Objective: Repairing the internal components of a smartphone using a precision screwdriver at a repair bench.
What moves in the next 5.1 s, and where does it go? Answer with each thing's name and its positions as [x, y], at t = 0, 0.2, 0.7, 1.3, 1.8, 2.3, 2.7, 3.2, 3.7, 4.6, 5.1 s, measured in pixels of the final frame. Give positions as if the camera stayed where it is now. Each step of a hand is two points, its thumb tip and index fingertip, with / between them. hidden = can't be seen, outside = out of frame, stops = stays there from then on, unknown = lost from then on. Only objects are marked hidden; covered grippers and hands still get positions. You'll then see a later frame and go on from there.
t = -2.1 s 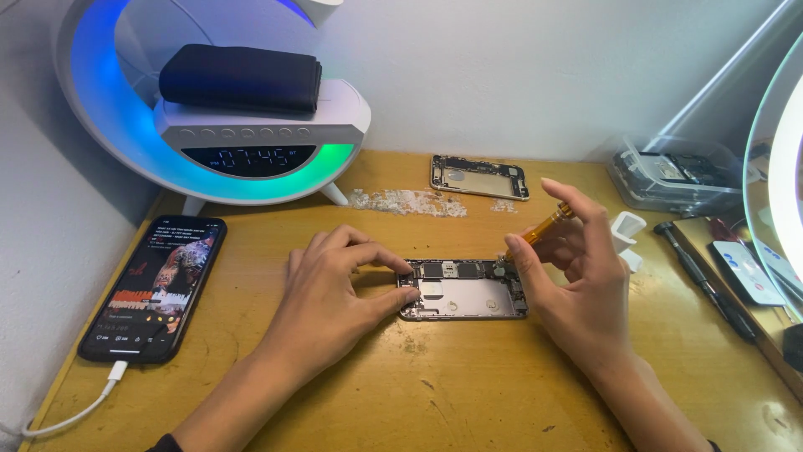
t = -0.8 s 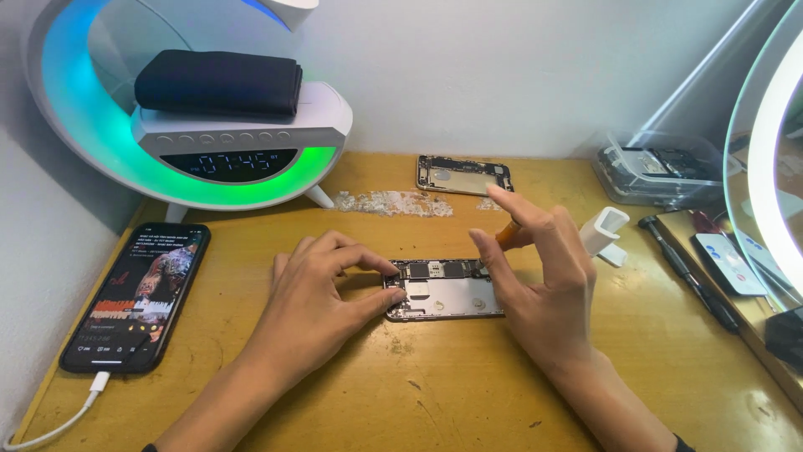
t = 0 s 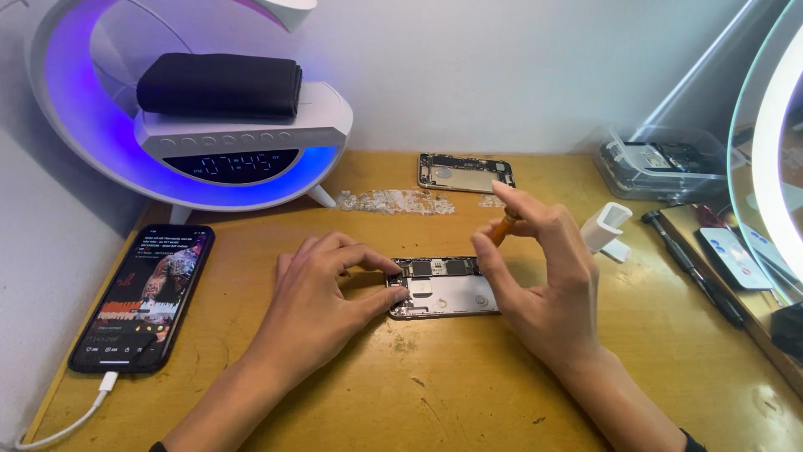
gold precision screwdriver: [498, 234] [497, 232] [497, 228] [473, 205] [453, 209] [442, 225] [438, 230] [437, 230] [439, 228] [517, 217] [513, 218]
right hand: [488, 236]/[499, 189] [475, 236]/[495, 191] [490, 240]/[500, 183] [453, 212]/[490, 153] [434, 219]/[466, 168] [421, 233]/[458, 178] [418, 237]/[452, 181] [417, 237]/[449, 183] [418, 240]/[449, 184] [500, 217]/[537, 166] [495, 219]/[530, 168]

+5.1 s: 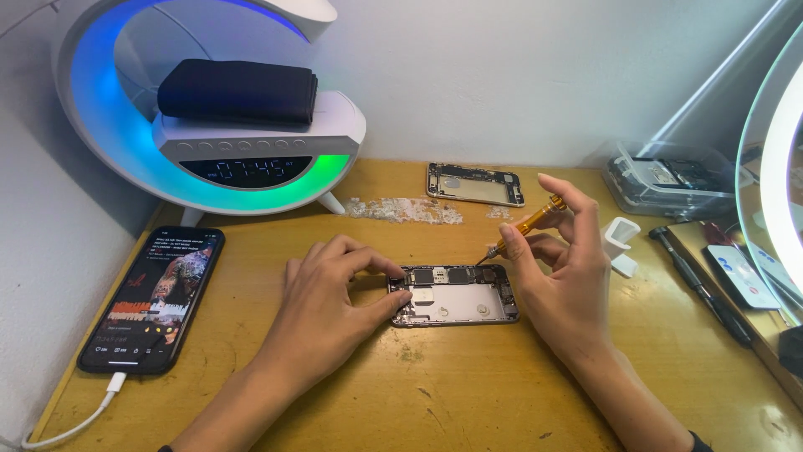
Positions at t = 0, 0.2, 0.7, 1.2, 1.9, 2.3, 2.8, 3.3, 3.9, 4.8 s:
gold precision screwdriver: [522, 230] [519, 230] [500, 233] [494, 223] [522, 291] [530, 312] [524, 285] [519, 240] [459, 248] [468, 271]
left hand: [409, 296]/[400, 282] [408, 298]/[401, 281] [408, 298]/[400, 282] [408, 296]/[401, 282] [399, 359]/[394, 333] [395, 383]/[391, 349] [409, 379]/[404, 351] [404, 324]/[397, 283] [402, 320]/[395, 278] [405, 318]/[404, 301]
right hand: [504, 230]/[541, 181] [502, 233]/[536, 183] [476, 238]/[499, 189] [478, 231]/[507, 169] [492, 297]/[542, 246] [496, 318]/[531, 268] [514, 287]/[526, 228] [496, 251]/[562, 168] [437, 254]/[471, 213] [434, 283]/[482, 233]

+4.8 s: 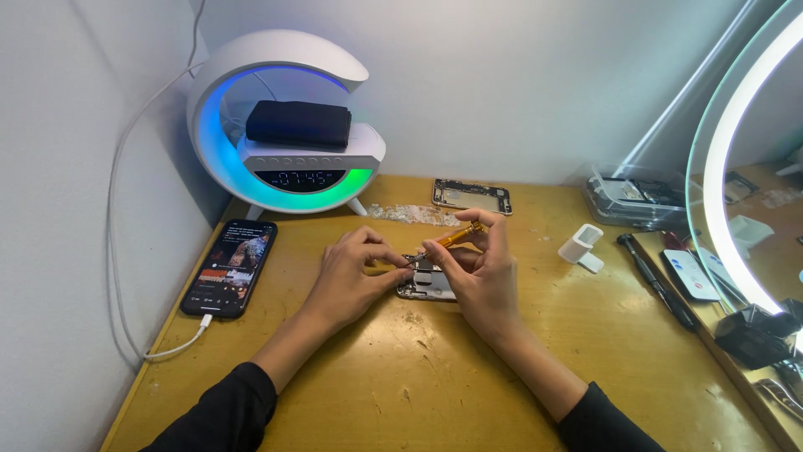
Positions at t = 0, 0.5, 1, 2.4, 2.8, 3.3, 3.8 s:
gold precision screwdriver: [448, 240] [445, 243] [445, 244] [505, 234] [502, 235] [495, 236] [490, 233]
right hand: [426, 247]/[458, 217] [423, 251]/[455, 218] [423, 252]/[454, 219] [490, 237]/[516, 195] [490, 238]/[514, 195] [482, 241]/[503, 197] [484, 241]/[491, 198]

